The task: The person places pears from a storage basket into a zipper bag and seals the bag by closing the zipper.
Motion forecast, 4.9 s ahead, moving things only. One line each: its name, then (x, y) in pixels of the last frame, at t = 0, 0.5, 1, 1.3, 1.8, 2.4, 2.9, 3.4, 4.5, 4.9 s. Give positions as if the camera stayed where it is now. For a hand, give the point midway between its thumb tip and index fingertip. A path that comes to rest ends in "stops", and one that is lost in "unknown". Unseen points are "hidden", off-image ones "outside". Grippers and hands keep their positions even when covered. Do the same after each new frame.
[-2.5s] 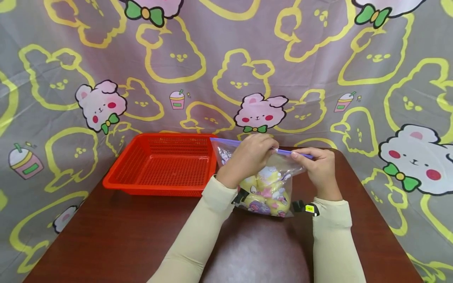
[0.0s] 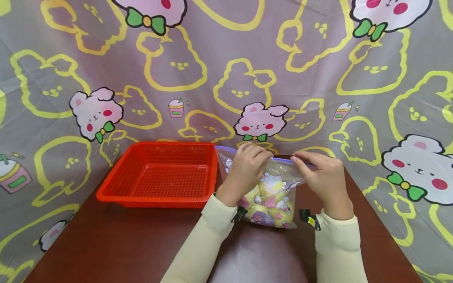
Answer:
left hand: (271, 157) (271, 161) (272, 161) (270, 160) (268, 159) (263, 157) stops
right hand: (293, 158) (277, 163) (279, 165) (279, 164) (280, 163) (282, 162) (282, 163) (283, 163) (281, 162) (276, 162)

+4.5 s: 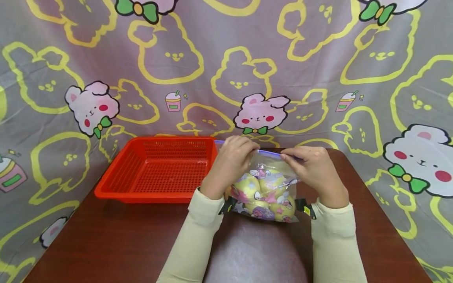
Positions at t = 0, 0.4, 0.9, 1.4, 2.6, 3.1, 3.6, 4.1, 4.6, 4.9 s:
left hand: (258, 150) (260, 153) (260, 155) (261, 156) (255, 153) (253, 151) (251, 151) stops
right hand: (282, 157) (276, 157) (270, 158) (268, 159) (268, 158) (271, 156) stops

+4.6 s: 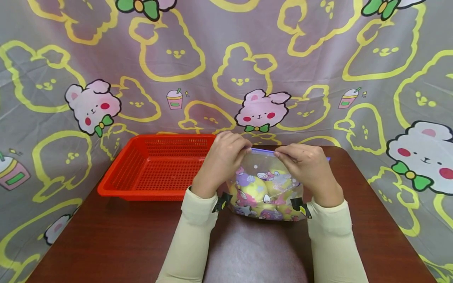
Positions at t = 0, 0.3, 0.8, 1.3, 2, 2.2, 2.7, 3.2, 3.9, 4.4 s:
left hand: (251, 149) (251, 150) (252, 152) (253, 155) (251, 156) (251, 156) (249, 154) (246, 153) (242, 153) (240, 152)
right hand: (276, 155) (274, 155) (269, 155) (262, 157) stops

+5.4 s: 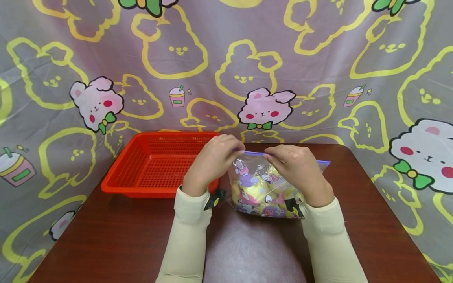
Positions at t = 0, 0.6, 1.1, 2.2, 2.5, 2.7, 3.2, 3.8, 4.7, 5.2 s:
right hand: (264, 156) (256, 159) (253, 160) (255, 160) (256, 159) (257, 158) (259, 158) (259, 158) (251, 163) (250, 164)

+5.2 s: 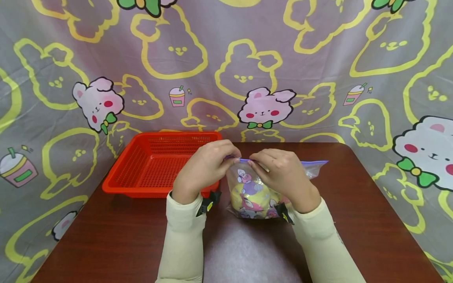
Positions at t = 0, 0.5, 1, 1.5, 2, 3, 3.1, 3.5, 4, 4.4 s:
left hand: (239, 161) (238, 161) (239, 160) (238, 159) (237, 159) (239, 161) (239, 161) (235, 159) (234, 166) (230, 167)
right hand: (249, 163) (250, 164) (252, 163) (253, 162) (253, 161) (255, 160) (255, 160) (256, 161) (270, 164) (299, 167)

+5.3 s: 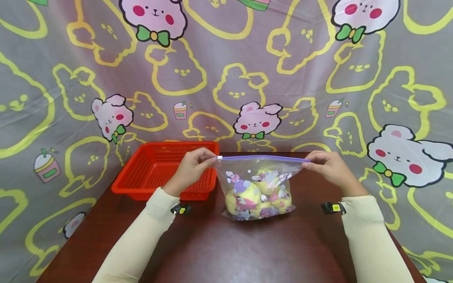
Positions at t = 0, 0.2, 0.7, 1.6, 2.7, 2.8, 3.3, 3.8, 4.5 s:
clear printed zipper bag of pears: (259, 187) (259, 187) (262, 189) (260, 218) (264, 200) (264, 198) (264, 193) stops
left hand: (217, 162) (216, 161) (215, 163) (204, 184) (221, 157) (221, 155) (225, 151) (227, 151) (228, 154)
right hand: (304, 164) (306, 163) (314, 164) (324, 190) (308, 160) (307, 158) (300, 155) (295, 155) (293, 160)

